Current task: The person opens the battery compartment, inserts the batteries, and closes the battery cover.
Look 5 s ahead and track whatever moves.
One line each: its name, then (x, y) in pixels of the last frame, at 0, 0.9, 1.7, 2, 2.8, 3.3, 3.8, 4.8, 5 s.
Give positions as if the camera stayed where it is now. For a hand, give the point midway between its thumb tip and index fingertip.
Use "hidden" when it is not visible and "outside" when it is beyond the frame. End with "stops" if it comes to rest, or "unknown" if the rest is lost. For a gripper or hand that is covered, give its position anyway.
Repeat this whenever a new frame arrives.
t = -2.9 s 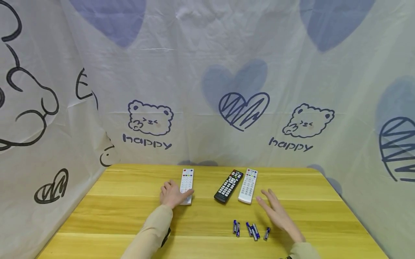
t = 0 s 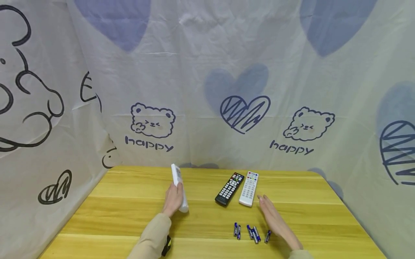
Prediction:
long white remote control: (180, 188) (182, 195) (189, 203) (193, 204) (201, 207) (208, 207) stops
white battery cover: hidden (187, 209) (195, 217) (200, 218) (207, 221) (214, 222) stops
left hand: (180, 181) (178, 186) (184, 193) (187, 192) (196, 193) (202, 194) stops
right hand: (257, 194) (256, 195) (256, 195) (251, 196) (231, 208) (221, 210) (213, 210) (210, 212) (210, 212)

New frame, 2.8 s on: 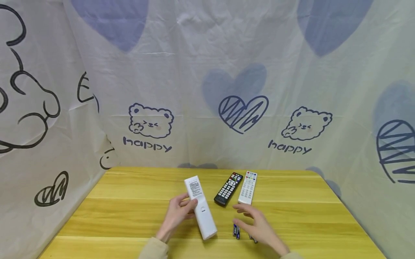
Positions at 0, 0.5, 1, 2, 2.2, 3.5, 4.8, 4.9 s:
long white remote control: (200, 207) (207, 207) (208, 208) (208, 209) (208, 209) (211, 212) (208, 210) (208, 210)
white battery cover: (206, 222) (213, 222) (214, 222) (215, 220) (215, 221) (216, 223) (217, 219) (218, 219)
left hand: (195, 194) (201, 194) (202, 194) (203, 195) (203, 195) (207, 197) (203, 196) (203, 196)
right hand: (230, 208) (221, 210) (213, 210) (209, 212) (209, 212) (212, 215) stops

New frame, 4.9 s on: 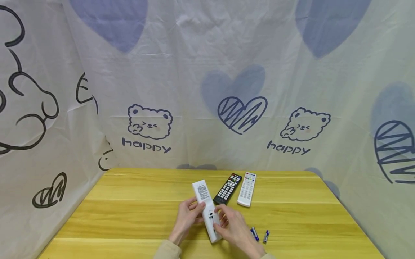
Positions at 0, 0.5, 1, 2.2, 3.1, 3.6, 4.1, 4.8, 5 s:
white battery cover: (217, 220) (223, 215) (242, 212) (267, 212) (274, 214) stops
right hand: (212, 214) (220, 210) (236, 207) (261, 204) (268, 206) (267, 206) (262, 221) (257, 226) (257, 227)

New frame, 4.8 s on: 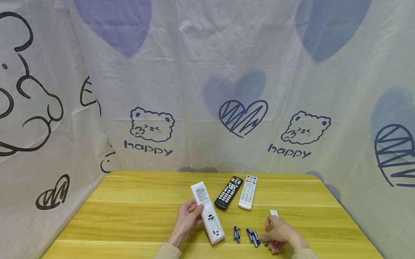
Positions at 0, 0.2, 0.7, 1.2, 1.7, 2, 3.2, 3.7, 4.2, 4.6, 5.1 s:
blue and silver battery: (267, 242) (266, 242) (266, 237) (257, 226) (248, 219) (241, 216) (215, 221) (213, 225) stops
right hand: (259, 229) (258, 230) (259, 231) (251, 221) (242, 212) (236, 211) (212, 216) (210, 220) (209, 220) (210, 225) (210, 226)

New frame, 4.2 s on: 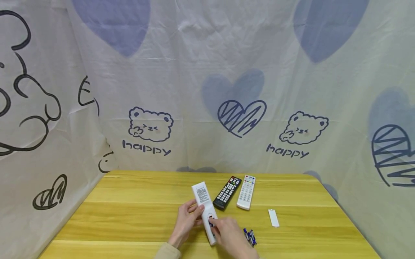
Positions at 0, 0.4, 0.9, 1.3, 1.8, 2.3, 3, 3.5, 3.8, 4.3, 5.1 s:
blue and silver battery: (253, 237) (253, 237) (253, 237) (253, 237) (253, 237) (253, 237) (253, 237) (253, 237) (253, 237) (251, 234) (245, 216)
right hand: (208, 219) (208, 225) (208, 226) (214, 223) (222, 219) (239, 220) (250, 228) (249, 228) (249, 228) (247, 231) (239, 211)

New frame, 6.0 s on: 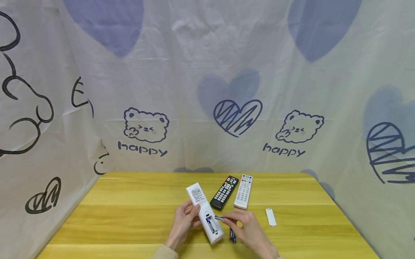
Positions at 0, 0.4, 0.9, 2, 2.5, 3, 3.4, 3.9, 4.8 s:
blue and silver battery: (220, 218) (219, 221) (217, 223) (216, 224) (215, 225) stops
right hand: (219, 215) (218, 220) (215, 223) (215, 224) (215, 225) (217, 224) (217, 224) (216, 225) (241, 213)

